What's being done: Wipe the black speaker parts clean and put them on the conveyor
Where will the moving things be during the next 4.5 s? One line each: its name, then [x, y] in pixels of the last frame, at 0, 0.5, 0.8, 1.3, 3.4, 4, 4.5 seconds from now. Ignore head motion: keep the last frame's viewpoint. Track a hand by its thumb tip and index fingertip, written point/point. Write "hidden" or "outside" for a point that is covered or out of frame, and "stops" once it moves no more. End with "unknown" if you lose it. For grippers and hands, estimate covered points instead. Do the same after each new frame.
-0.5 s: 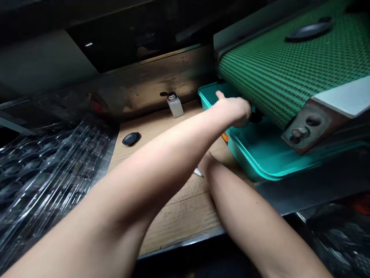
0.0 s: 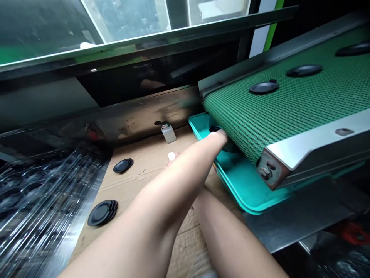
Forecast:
black round speaker part: hidden [168, 129] [141, 173] [136, 178] [141, 176] [146, 179] [147, 177]
cream wiping sponge: hidden [173, 160] [171, 149] [145, 167] hidden [153, 179] [152, 164]

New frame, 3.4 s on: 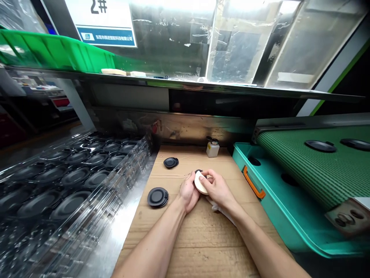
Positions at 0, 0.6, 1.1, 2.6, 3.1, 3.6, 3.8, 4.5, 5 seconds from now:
black round speaker part: [198, 176] [202, 180] [202, 179] [205, 178] [198, 172] [195, 174] [198, 176] [205, 176] [208, 178]
cream wiping sponge: hidden [209, 183] [208, 169] [211, 171] [205, 173] [215, 170] [203, 175] [213, 169] [218, 170]
left hand: [196, 171]/[204, 171] [197, 172]/[204, 173] [196, 173]/[204, 172] [198, 173]/[209, 174] [201, 173]/[202, 169] [190, 169]/[200, 170] [195, 171]/[204, 170] [203, 173]/[206, 170] [217, 187]/[201, 164]

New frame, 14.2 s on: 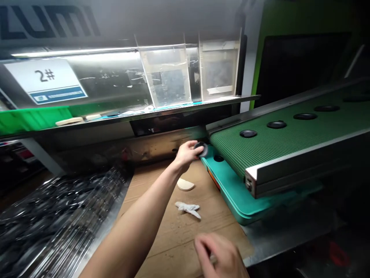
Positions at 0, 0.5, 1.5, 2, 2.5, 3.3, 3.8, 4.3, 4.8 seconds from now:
black round speaker part: [201, 149] [157, 190] [158, 193] [160, 191] [160, 191] [162, 190] [163, 190] [160, 193] [163, 196]
cream wiping sponge: [185, 185] [159, 177] [155, 183] [162, 183] [162, 186] [163, 182] [166, 178] [162, 188] [159, 184]
left hand: [203, 149]/[199, 145] [155, 186]/[157, 181] [156, 187]/[162, 183] [155, 186]/[161, 182] [156, 186]/[161, 181] [156, 187]/[160, 182] [157, 187]/[163, 184] [158, 186]/[165, 182] [158, 185]/[167, 183]
right hand: [194, 229]/[190, 225] [164, 185]/[165, 178] [160, 194]/[159, 188] [165, 191]/[167, 178] [165, 197]/[162, 186] [167, 186]/[170, 184] [170, 182]/[173, 178] [167, 187]/[170, 180] [167, 183]/[168, 178]

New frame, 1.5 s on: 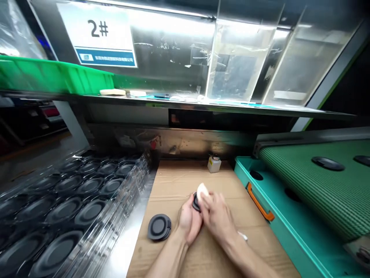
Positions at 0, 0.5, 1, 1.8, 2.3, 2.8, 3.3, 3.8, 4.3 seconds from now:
black round speaker part: [197, 202] [200, 200] [201, 200] [202, 199] [203, 200] [203, 204] [207, 209] [194, 201] [197, 204]
cream wiping sponge: [202, 192] [213, 196] [213, 200] [209, 192] [212, 188] [210, 200] [211, 197] [221, 193] [214, 197]
left hand: [196, 194]/[202, 191] [195, 193]/[200, 188] [196, 193]/[200, 188] [197, 194]/[200, 188] [197, 194]/[203, 192] [200, 195]/[208, 191] [200, 193]/[212, 193] [185, 195]/[199, 193] [186, 194]/[202, 196]
right hand: [202, 205]/[198, 196] [209, 204]/[211, 187] [209, 212]/[204, 195] [209, 197]/[208, 192] [213, 193]/[212, 186] [211, 199]/[210, 188] [215, 196]/[211, 187] [224, 190]/[223, 187] [215, 197]/[212, 190]

